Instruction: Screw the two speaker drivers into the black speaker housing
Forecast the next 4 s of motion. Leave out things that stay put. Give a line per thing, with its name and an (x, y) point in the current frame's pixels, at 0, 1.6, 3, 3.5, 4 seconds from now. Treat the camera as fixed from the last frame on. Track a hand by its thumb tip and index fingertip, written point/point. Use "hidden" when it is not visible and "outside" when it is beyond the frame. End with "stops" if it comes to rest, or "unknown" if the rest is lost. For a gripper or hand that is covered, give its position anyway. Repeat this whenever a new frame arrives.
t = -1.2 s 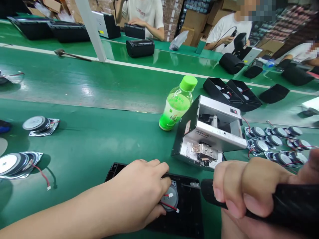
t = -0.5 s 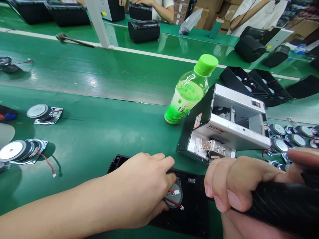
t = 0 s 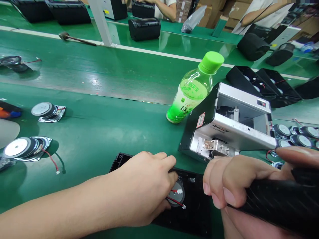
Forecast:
black electric screwdriver: (274, 201) hidden hidden hidden outside

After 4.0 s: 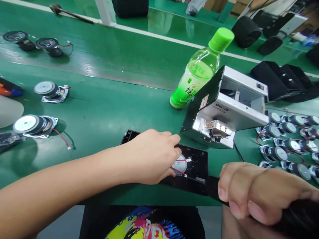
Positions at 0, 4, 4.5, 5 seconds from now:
black electric screwdriver: (279, 211) (193, 137) hidden hidden
left hand: (172, 172)/(169, 158) (155, 168)/(160, 146) (154, 170)/(160, 147) (152, 169)/(161, 145)

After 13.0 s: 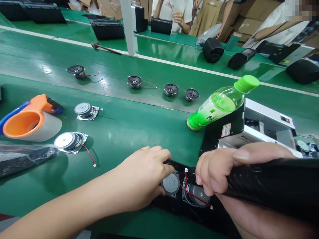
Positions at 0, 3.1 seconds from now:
black electric screwdriver: (267, 185) outside
right hand: (275, 186)/(241, 159) outside

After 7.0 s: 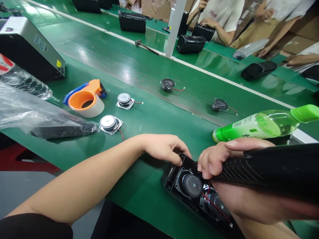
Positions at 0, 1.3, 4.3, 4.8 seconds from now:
black electric screwdriver: (267, 169) hidden hidden outside
left hand: (180, 166)/(190, 165) (179, 167)/(190, 162) (193, 171)/(189, 170) (191, 171)/(190, 169)

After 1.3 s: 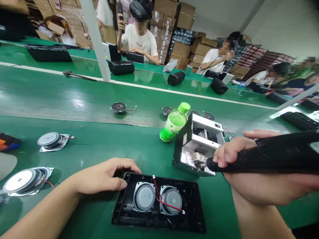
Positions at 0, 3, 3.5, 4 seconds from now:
black electric screwdriver: (272, 155) hidden outside (255, 146)
left hand: (125, 188)/(139, 175) (138, 184)/(141, 183) (136, 185)/(141, 182) (136, 182)/(142, 178)

